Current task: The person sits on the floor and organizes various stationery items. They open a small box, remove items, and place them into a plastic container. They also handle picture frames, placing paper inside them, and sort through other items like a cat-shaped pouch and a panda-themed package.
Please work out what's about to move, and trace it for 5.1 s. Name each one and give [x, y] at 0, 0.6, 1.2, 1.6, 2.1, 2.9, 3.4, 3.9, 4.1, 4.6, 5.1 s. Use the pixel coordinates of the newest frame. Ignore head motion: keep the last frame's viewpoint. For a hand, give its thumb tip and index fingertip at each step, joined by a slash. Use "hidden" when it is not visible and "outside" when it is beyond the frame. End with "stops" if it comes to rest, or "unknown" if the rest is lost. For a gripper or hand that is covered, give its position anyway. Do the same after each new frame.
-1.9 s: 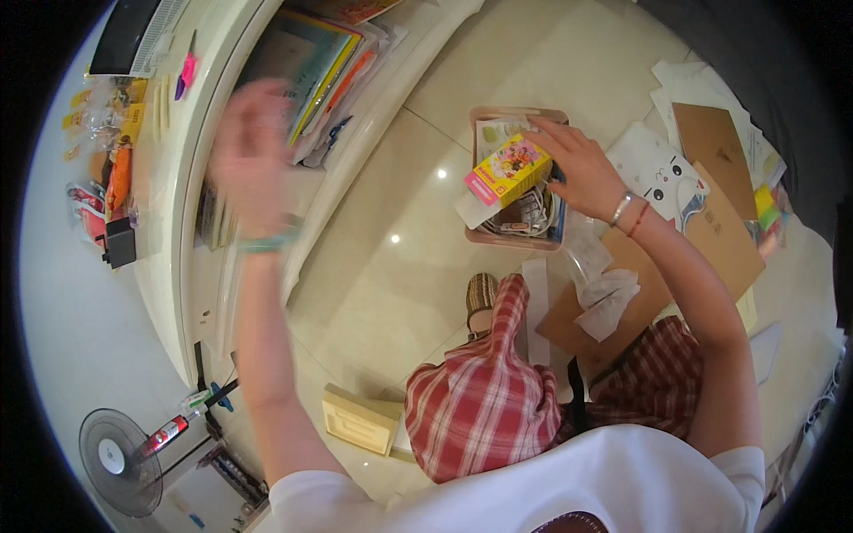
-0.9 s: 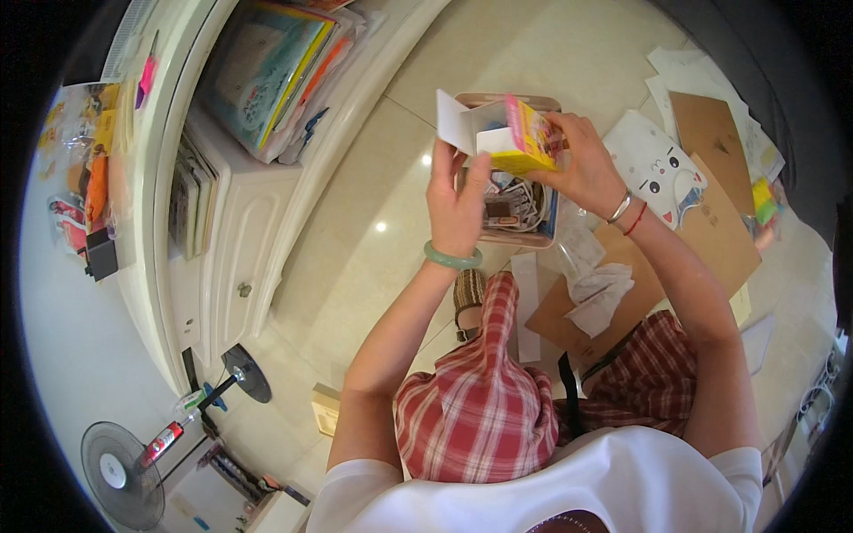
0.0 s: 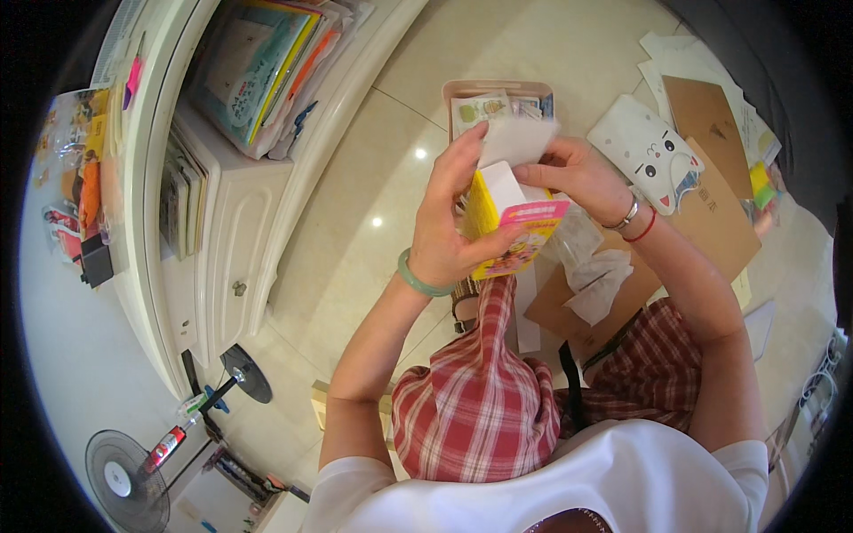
small yellow and pink carton: [513, 220] [513, 203] [525, 207] [516, 213] [516, 216] [524, 212] [521, 207] [495, 204] [500, 220] [492, 126] [488, 107]
left hand: [525, 234]/[491, 147] [526, 237]/[503, 200] [529, 249]/[523, 196] [522, 254]/[517, 211] [515, 260]/[481, 183] [543, 256]/[543, 219] [547, 249]/[523, 176] [507, 198]/[479, 151] [494, 189]/[479, 170] [447, 115]/[456, 123] [461, 112]/[450, 120]
right hand: [517, 174]/[505, 161] [553, 212]/[511, 182] [553, 234]/[510, 175] [555, 249]/[507, 180] [552, 239]/[508, 169] [544, 238]/[512, 155] [530, 231]/[510, 153] [527, 216]/[510, 139] [523, 214]/[511, 147] [521, 152]/[518, 105] [518, 134]/[502, 104]

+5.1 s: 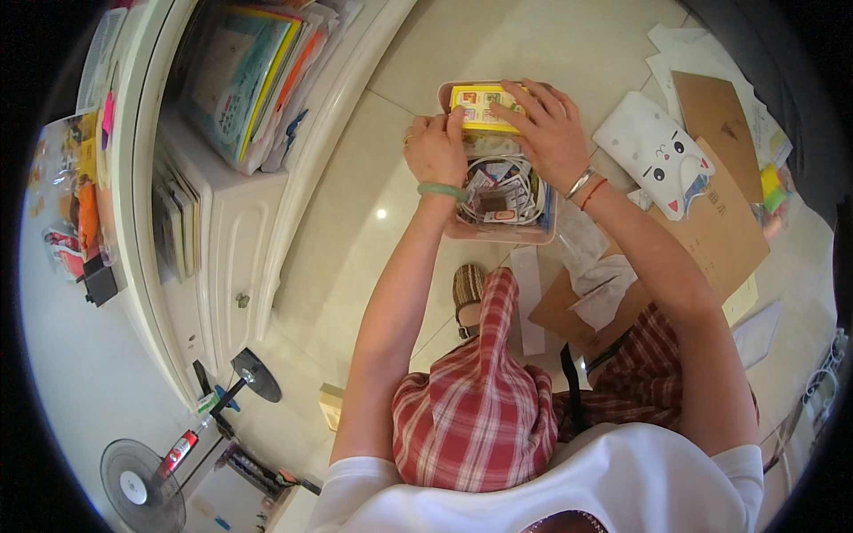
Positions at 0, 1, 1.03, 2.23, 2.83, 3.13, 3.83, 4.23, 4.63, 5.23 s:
small yellow and pink carton: [488, 108] [505, 117] [504, 115] [473, 87] [391, 3] outside hidden hidden hidden hidden
pink plastic storage bin: [498, 167] [505, 163] [504, 162] [487, 144] [431, 65] outside [255, 17] [207, 56] [180, 80] [186, 73]
left hand: [460, 114]/[449, 121] [469, 195]/[461, 177] [471, 195]/[462, 175] [474, 216]/[452, 174] [434, 168]/[411, 124] [344, 92]/[366, 79] [204, 65]/[235, 43] [163, 98]/[189, 84] [148, 123]/[171, 104] [150, 107]/[176, 99]
right hand: [520, 137]/[503, 106] [545, 207]/[552, 166] [547, 206]/[552, 163] [561, 184]/[558, 139] [572, 89]/[546, 78] outside [534, 51]/[515, 61] [557, 100]/[554, 94] [564, 108]/[560, 101] [566, 110]/[562, 102]

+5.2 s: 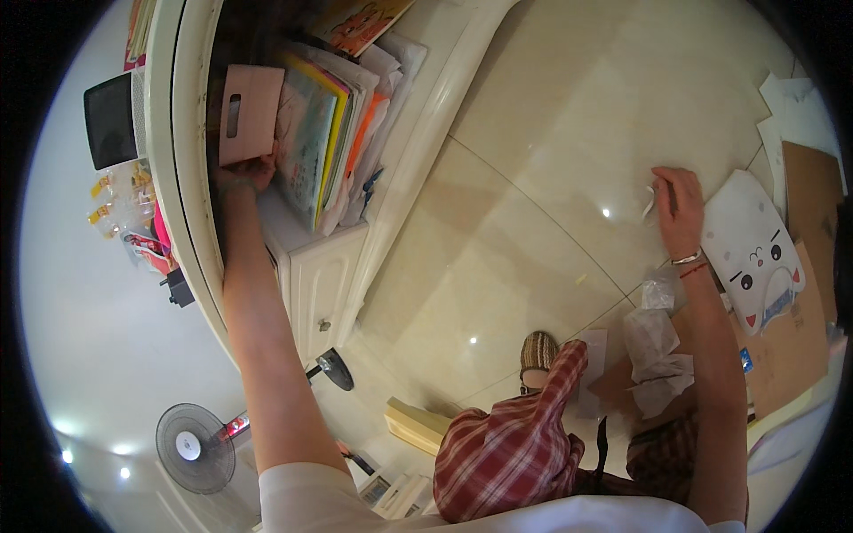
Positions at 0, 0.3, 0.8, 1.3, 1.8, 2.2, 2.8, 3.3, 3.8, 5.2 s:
pink plastic storage bin: [251, 113] [247, 113] [247, 111] [244, 78] [245, 90] [243, 82] [246, 78] [252, 80] [246, 83] [241, 104]
left hand: [218, 148]/[246, 136] [218, 151]/[241, 138] [249, 139]/[227, 142] [246, 98]/[221, 107] [242, 113]/[217, 122] [244, 106]/[221, 118] [245, 100]/[222, 112] [258, 98]/[236, 113] [242, 95]/[223, 112] [651, 294]/[637, 242]
right hand: [663, 183]/[659, 172] [662, 182]/[659, 172] [662, 183]/[658, 172] [661, 183]/[656, 174] [663, 185]/[657, 174] [666, 186]/[661, 173] [667, 184]/[661, 173] [670, 188]/[665, 176] [667, 187]/[662, 175] [785, 357]/[786, 343]

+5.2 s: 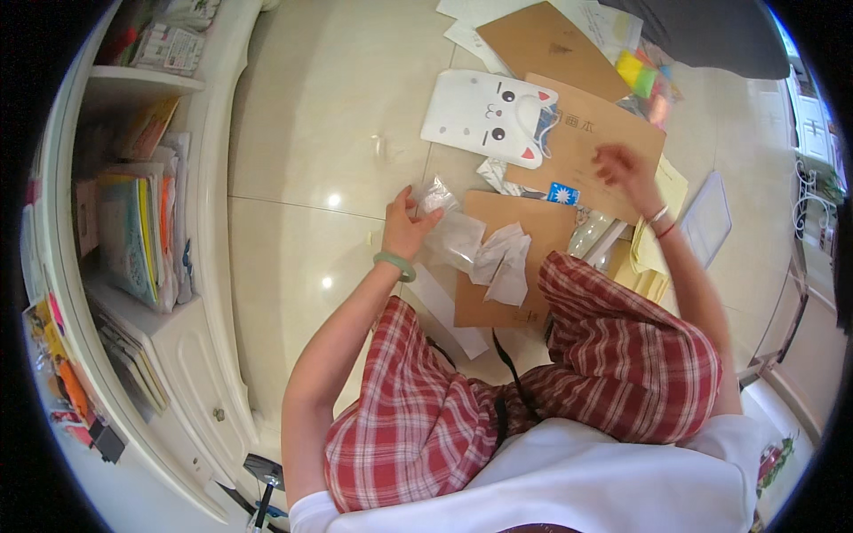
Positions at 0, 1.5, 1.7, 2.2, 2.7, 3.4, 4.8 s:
yellow molded plastic tray insert: hidden [368, 445] [338, 361] [330, 285] [348, 260] [326, 265] [404, 238]
shallow gold box half with white interior: hidden [419, 416] [331, 391] [290, 249] stops
shallow gold box half with white interior: hidden [374, 446] [334, 358] [333, 255] [345, 249] [321, 204] [321, 204]
left hand: [439, 212]/[406, 187] [402, 453]/[396, 454] [369, 389]/[354, 391] [356, 275]/[299, 273] [338, 284]/[306, 286] [316, 260]/[288, 248] [383, 281]/[360, 253]
right hand: [602, 158]/[596, 151] [472, 226]/[462, 227] [452, 237]/[444, 235] [428, 234]/[407, 191] [451, 216]/[462, 204] [494, 154]/[452, 170] [476, 172]/[456, 151]

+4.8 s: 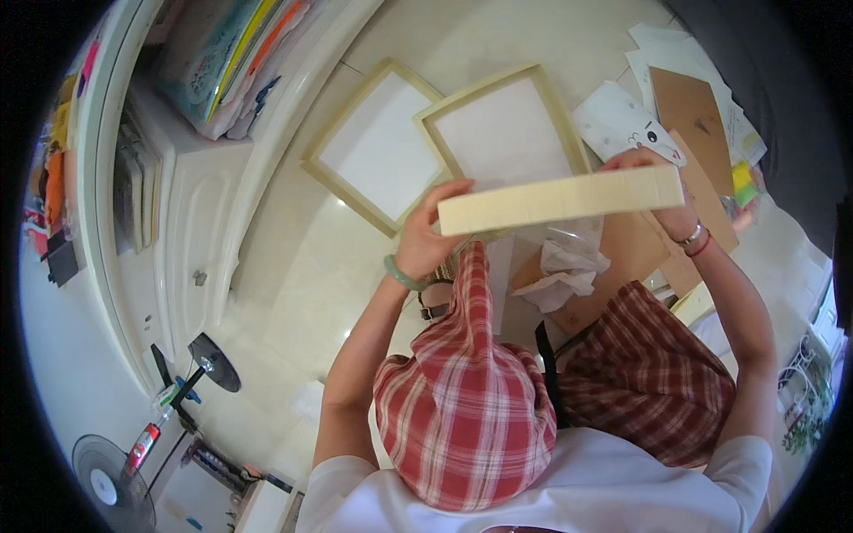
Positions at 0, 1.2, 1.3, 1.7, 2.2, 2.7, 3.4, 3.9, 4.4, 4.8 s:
yellow molded plastic tray insert: [560, 201] [527, 287] stops
shallow gold box half with white interior: [377, 147] [519, 146] [519, 177] [534, 234] [545, 286] [521, 223] [543, 142] [549, 134] [564, 132] [566, 128]
translucent plastic bag with cord handles: [309, 400] [309, 400] [309, 400] [309, 400] [309, 400] [309, 400] [309, 400] [337, 408] [325, 384] [339, 376]
left hand: [478, 226]/[469, 188] [462, 230]/[461, 193] [447, 186]/[403, 145] [459, 178]/[450, 159] [507, 225]/[510, 205] [423, 155]/[434, 166] [454, 224]/[466, 230] [354, 379]/[327, 388] [326, 354]/[299, 362] [335, 381]/[328, 394]
right hand: [621, 184]/[614, 156] [616, 146]/[618, 128] [611, 166]/[612, 148] [594, 164]/[597, 114] [554, 237]/[551, 216] [614, 154]/[613, 147] [618, 122]/[617, 105] [614, 105]/[614, 99] [631, 107]/[631, 109] [631, 116]/[645, 121]

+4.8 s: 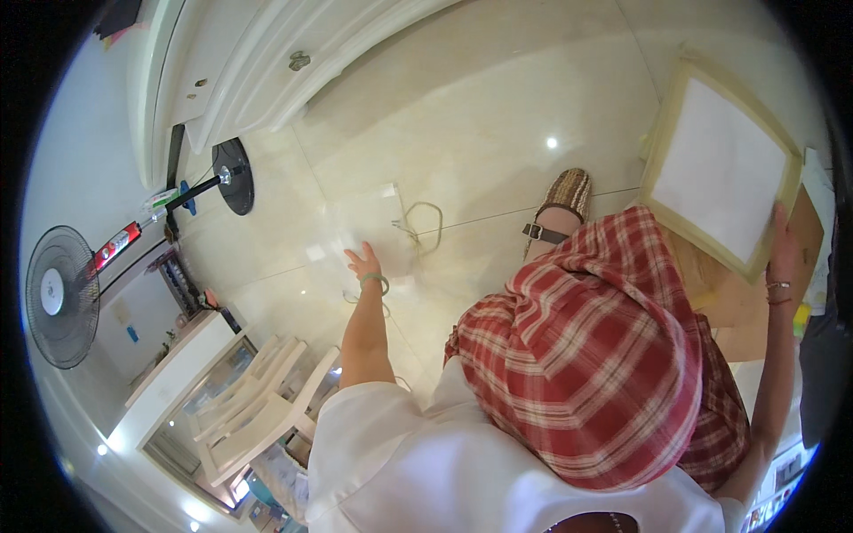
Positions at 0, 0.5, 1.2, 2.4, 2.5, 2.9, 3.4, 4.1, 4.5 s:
shallow gold box half with white interior: [720, 167] [705, 168] [725, 299] [700, 342] [700, 343] [675, 347] [681, 348] [670, 310] [675, 288]
left hand: [364, 244]/[345, 253] [668, 93]/[662, 44] [717, 247]/[752, 248] [721, 318]/[742, 342] [722, 323]/[742, 344] [711, 329]/[720, 336] [721, 331]/[721, 328] [712, 258]/[706, 250] [724, 232]/[711, 224]
right hand: [774, 206]/[774, 216] [761, 186]/[761, 185] [739, 283]/[752, 277] [711, 337]/[725, 341] [710, 339]/[722, 344] [695, 342]/[704, 338] [693, 347]/[693, 341] [686, 336]/[681, 332] [682, 333]/[681, 326]

